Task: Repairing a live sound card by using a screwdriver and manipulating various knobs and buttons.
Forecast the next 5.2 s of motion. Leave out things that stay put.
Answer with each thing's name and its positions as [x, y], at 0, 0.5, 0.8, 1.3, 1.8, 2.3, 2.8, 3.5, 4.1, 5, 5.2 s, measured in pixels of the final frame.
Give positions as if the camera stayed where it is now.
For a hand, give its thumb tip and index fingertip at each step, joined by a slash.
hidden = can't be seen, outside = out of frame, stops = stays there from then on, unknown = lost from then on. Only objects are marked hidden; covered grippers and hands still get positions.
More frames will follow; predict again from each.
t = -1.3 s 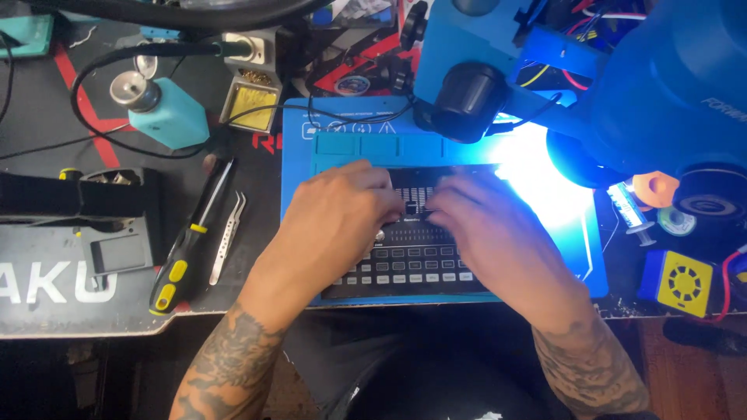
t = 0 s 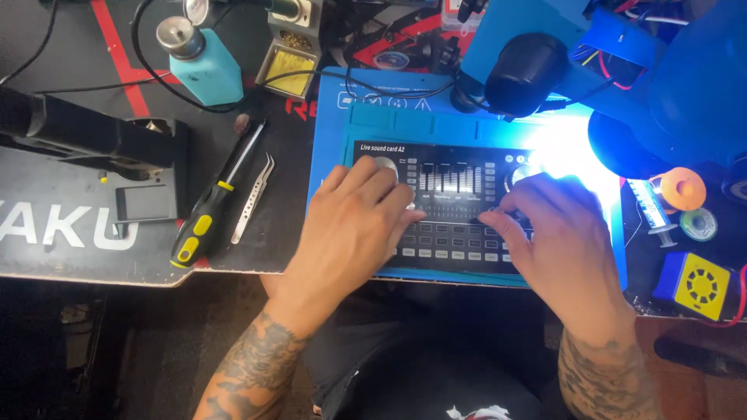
left hand: [418, 222]/[406, 207] [395, 219]/[385, 189] [381, 219]/[381, 188] [387, 219]/[368, 192] [375, 210]/[365, 190] [378, 215]/[357, 206] [410, 243]/[384, 191] [454, 291]/[389, 172] [449, 295]/[388, 178] [436, 279]/[383, 165] [426, 268]/[371, 160]
right hand: [486, 220]/[503, 210] [518, 223]/[518, 207] [546, 220]/[532, 206] [532, 220]/[539, 200] [540, 223]/[542, 206] [534, 223]/[548, 212] [554, 269]/[592, 182] [528, 288]/[559, 193] [534, 282]/[560, 192] [544, 265]/[577, 184] [549, 255]/[581, 177]

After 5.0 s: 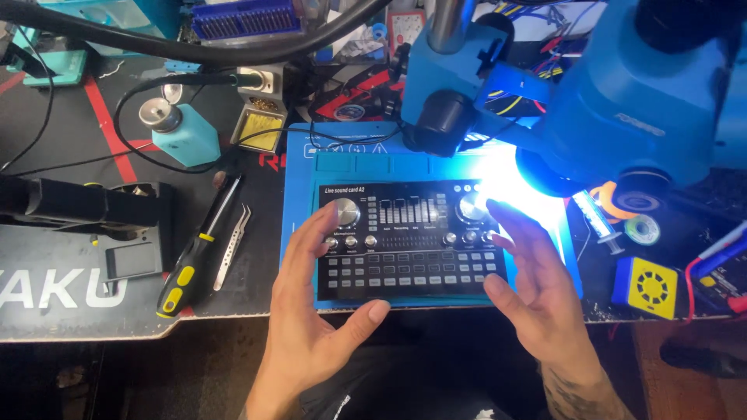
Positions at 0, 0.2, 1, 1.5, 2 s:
left hand: [383, 304]/[329, 210] [375, 295]/[320, 206] [370, 291]/[315, 202] [370, 293]/[317, 206] [376, 304]/[329, 213]
right hand: [485, 283]/[505, 210] [490, 274]/[509, 204] [503, 280]/[525, 204] unknown

